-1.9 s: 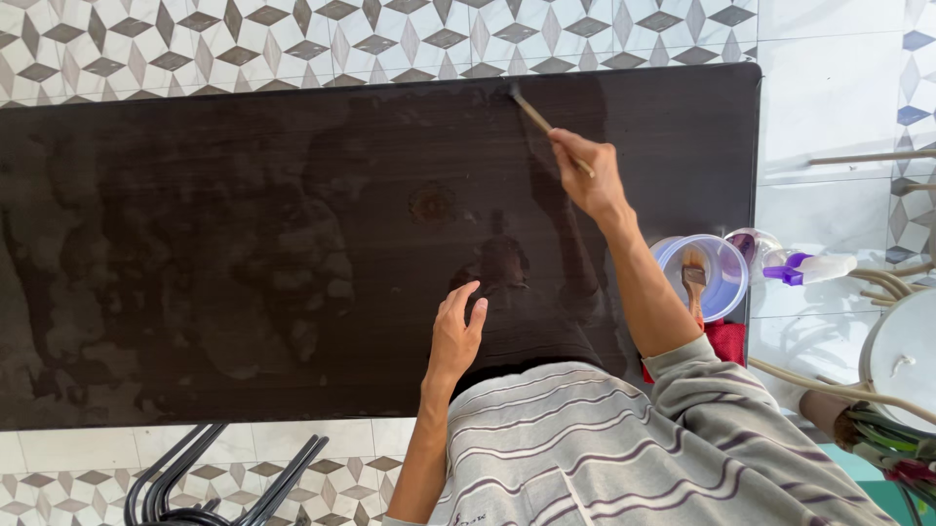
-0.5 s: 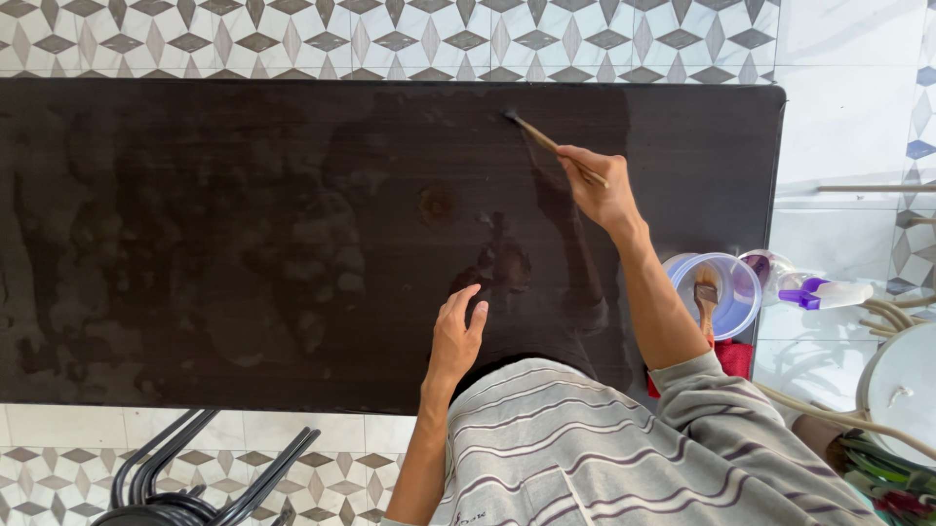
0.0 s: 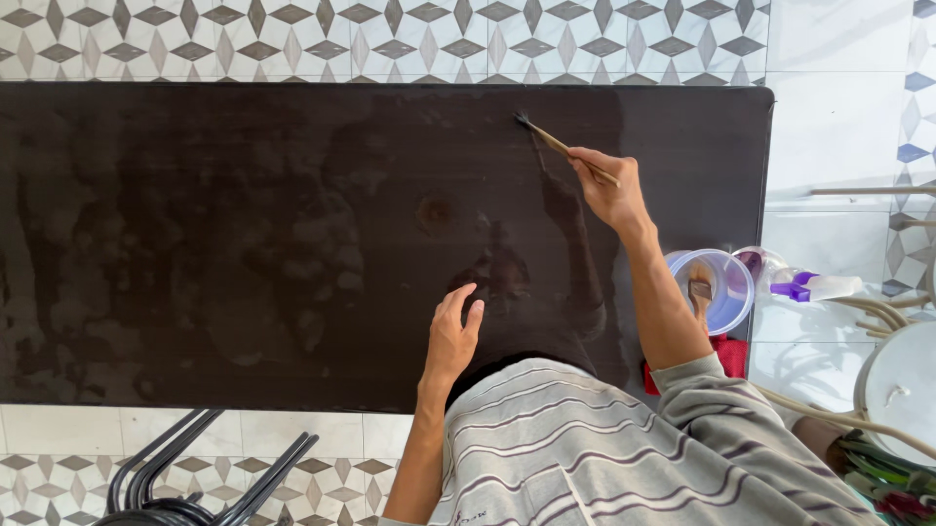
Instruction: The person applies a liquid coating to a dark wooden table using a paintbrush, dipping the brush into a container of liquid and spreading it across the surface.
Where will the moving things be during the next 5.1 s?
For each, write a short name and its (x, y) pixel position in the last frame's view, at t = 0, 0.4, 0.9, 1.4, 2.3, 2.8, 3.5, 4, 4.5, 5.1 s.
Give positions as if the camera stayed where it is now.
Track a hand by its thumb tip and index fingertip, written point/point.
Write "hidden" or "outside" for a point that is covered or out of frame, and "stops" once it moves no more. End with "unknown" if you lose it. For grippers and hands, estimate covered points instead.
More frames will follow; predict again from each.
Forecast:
long wooden-handled paintbrush: (566, 150) (571, 165) (567, 195) (574, 226) (600, 209) (627, 222) (622, 199) (546, 254) (539, 264) (549, 287)
left hand: (479, 303)/(474, 285) (482, 310)/(476, 291) (489, 322)/(482, 301) (499, 332)/(493, 310) (511, 336)/(504, 314) (514, 335)/(507, 314) (512, 339)/(504, 316) (492, 344)/(484, 323) (493, 355)/(485, 332) (491, 372)/(483, 349)
right hand: (577, 162)/(571, 149) (580, 179)/(575, 167) (576, 206)/(570, 193) (587, 237)/(578, 224) (607, 222)/(604, 211) (634, 230)/(630, 219) (627, 206)/(625, 192) (554, 268)/(547, 252) (548, 277)/(542, 263) (559, 295)/(551, 283)

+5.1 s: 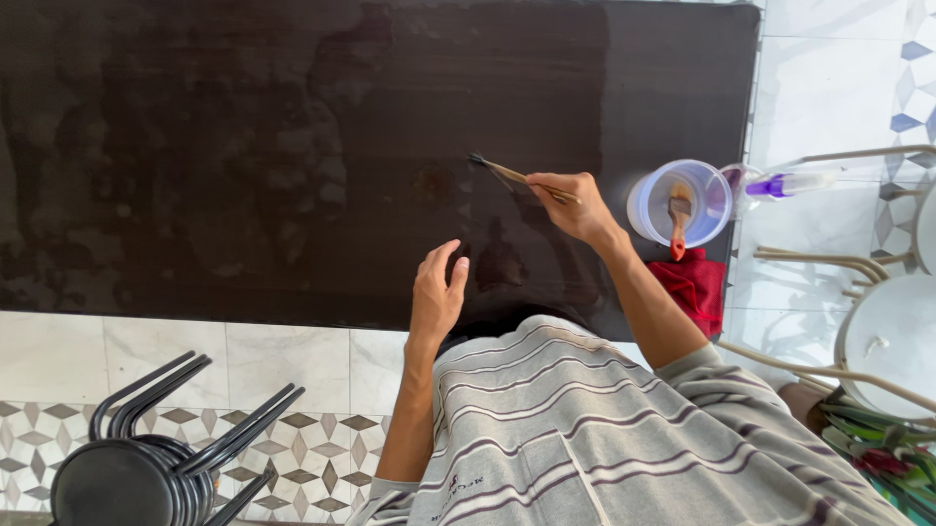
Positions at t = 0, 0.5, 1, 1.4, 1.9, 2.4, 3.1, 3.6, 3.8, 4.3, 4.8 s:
long wooden-handled paintbrush: (525, 180) (521, 192) (514, 219) (507, 233) (518, 258) (527, 260) (579, 305) (702, 302) (705, 286) (682, 253) (682, 253)
left hand: (463, 260)/(457, 242) (469, 271)/(462, 252) (451, 281)/(444, 262) (431, 303)/(427, 283) (425, 318)/(421, 297) (428, 327)/(425, 304) (446, 329)/(444, 306) (501, 321)/(500, 296) (540, 315)/(537, 290) (629, 289)/(625, 263) (652, 261)/(645, 239)
right hand: (535, 188)/(527, 176) (531, 204)/(523, 190) (524, 229)/(517, 218) (517, 245)/(512, 235) (526, 267)/(519, 256) (535, 271)/(531, 259) (602, 321)/(594, 307) (708, 321)/(711, 305) (697, 294)/(706, 281) (675, 275)/(675, 255) (667, 287)/(677, 260)

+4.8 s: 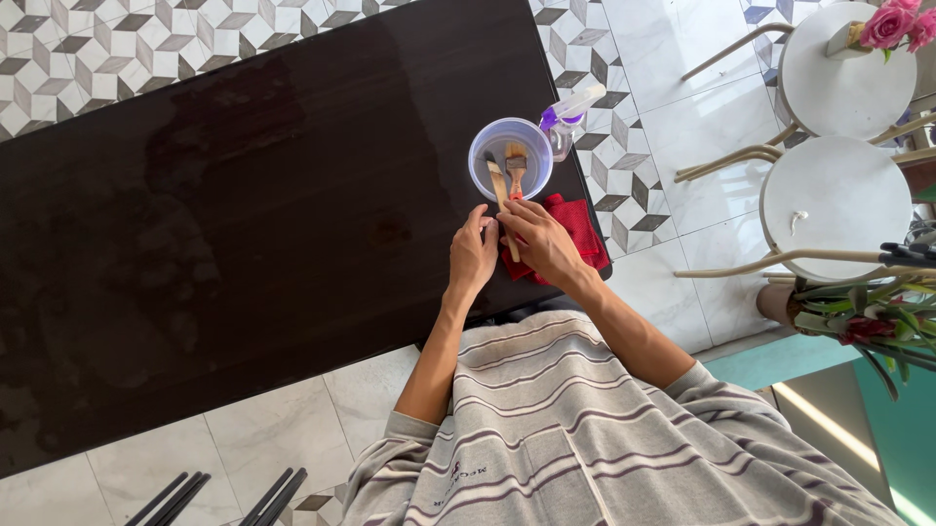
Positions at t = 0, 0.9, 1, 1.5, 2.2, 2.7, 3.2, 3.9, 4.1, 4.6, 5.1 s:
long wooden-handled paintbrush: (503, 205) (503, 203) (500, 201) (500, 201) (498, 209) (468, 242) (441, 281) (357, 327) (314, 342) (202, 370) (142, 368)
red-handled paintbrush: (516, 172) (516, 172) (516, 172) (516, 172) (511, 185) (479, 212) (447, 248) (359, 292) (310, 306) (193, 335) (135, 339)
round translucent plastic container: (510, 159) (510, 159) (510, 159) (509, 159) (505, 167) (470, 197) (435, 234) (343, 282) (295, 296) (178, 328) (117, 333)
spray bottle with white and purple trigger: (565, 123) (565, 123) (565, 123) (565, 123) (567, 126) (563, 125) (553, 132) (432, 195) (375, 215) (214, 271) (129, 278)
left hand: (493, 222)/(484, 205) (506, 245)/(501, 232) (491, 224)/(485, 216) (493, 186)/(473, 178) (483, 195)/(466, 179) (451, 231)/(441, 210) (425, 274)/(406, 254) (341, 322)/(322, 304) (296, 336)/(275, 320) (186, 367)/(169, 351) (131, 366)/(125, 350)
right hand: (506, 241)/(500, 212) (539, 259)/(559, 212) (536, 258)/(557, 212) (538, 250)/(556, 211) (551, 153)/(587, 116) (551, 126)/(571, 104) (544, 133)/(563, 111) (432, 204)/(437, 174) (377, 228)/(380, 192) (220, 281)/(208, 245) (140, 291)/(120, 261)

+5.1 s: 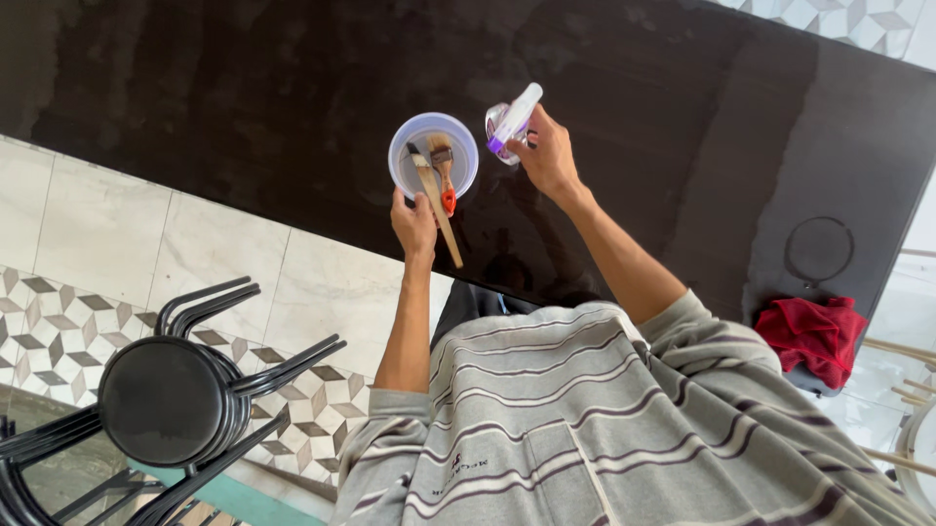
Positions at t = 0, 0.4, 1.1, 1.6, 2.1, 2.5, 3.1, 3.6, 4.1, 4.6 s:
long wooden-handled paintbrush: (436, 203) (424, 190) stops
spray bottle with white and purple trigger: (510, 126) (484, 111) stops
red cloth: (810, 338) (810, 338) (810, 338) (810, 338) (810, 338) (811, 330) (813, 339) (836, 331) (728, 291) (560, 236)
left hand: (422, 194)/(417, 175) (411, 182)/(408, 167) (412, 180)/(409, 191) (517, 167)/(507, 136) (785, 299)/(789, 271) (789, 337)/(784, 299) (799, 350)/(787, 308) (859, 320)/(808, 271) (726, 284)/(718, 262) (537, 226)/(538, 191)
right hand: (507, 142)/(515, 105) (480, 122)/(489, 94) (503, 143)/(526, 91) (761, 231)/(794, 212) (855, 340)/(887, 337) (831, 337)/(864, 345) (842, 343)/(827, 341) (871, 337)/(845, 320) (765, 290)/(754, 264) (596, 244)/(600, 203)

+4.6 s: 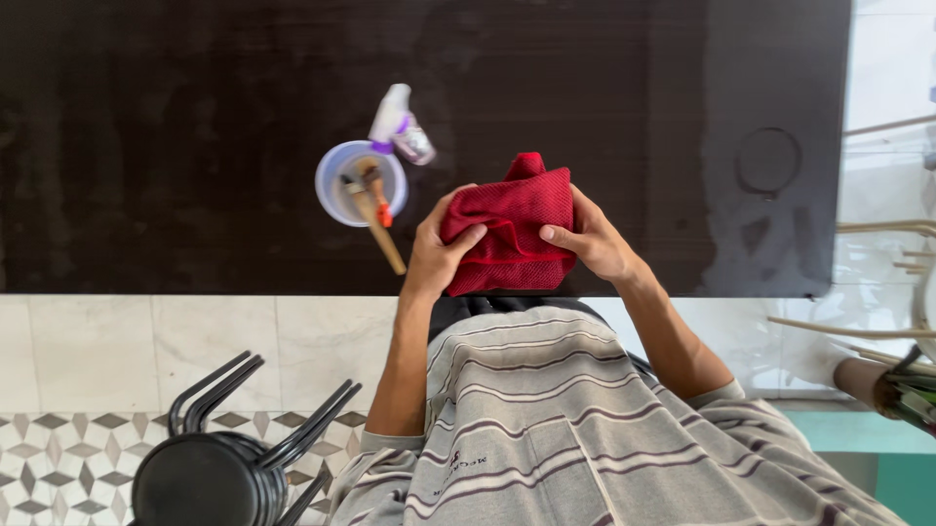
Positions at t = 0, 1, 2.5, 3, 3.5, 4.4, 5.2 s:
red-handled paintbrush: (377, 193) (377, 193) (377, 193) (379, 191) (385, 197) (395, 217) (408, 220)
red cloth: (509, 229) (283, 73) (326, 113) stops
left hand: (484, 227)/(475, 194) (284, 95)/(271, 82) (317, 209)/(295, 188) (396, 274)/(381, 236) (404, 272)/(378, 233) (379, 257)/(357, 218) (385, 260)/(362, 219)
right hand: (542, 228)/(536, 187) (313, 72)/(311, 40) (389, 206)/(367, 198) (395, 229)/(374, 207) (404, 226)/(383, 210) (407, 237)/(392, 228) (439, 242)/(402, 234)

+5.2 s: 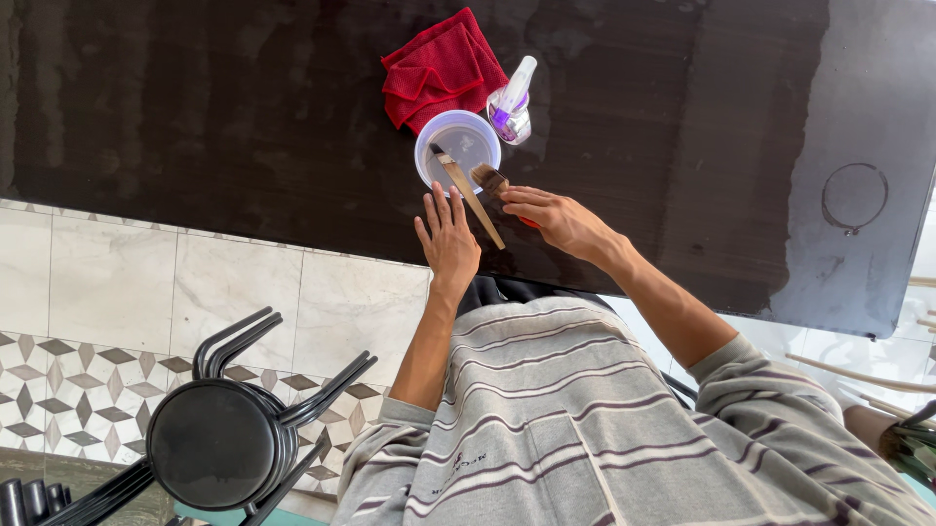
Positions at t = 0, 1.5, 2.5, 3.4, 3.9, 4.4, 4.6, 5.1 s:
red-handled paintbrush: (505, 194) (526, 183) (533, 168) (546, 169) (533, 170) (524, 163) (507, 166) (532, 175)
right hand: (538, 221)/(504, 207) (537, 195)/(533, 180) (556, 162)/(549, 160) (572, 158)/(565, 161) (548, 170)/(543, 165) (535, 179)/(528, 165) (530, 192)/(506, 184) (574, 201)/(537, 198)

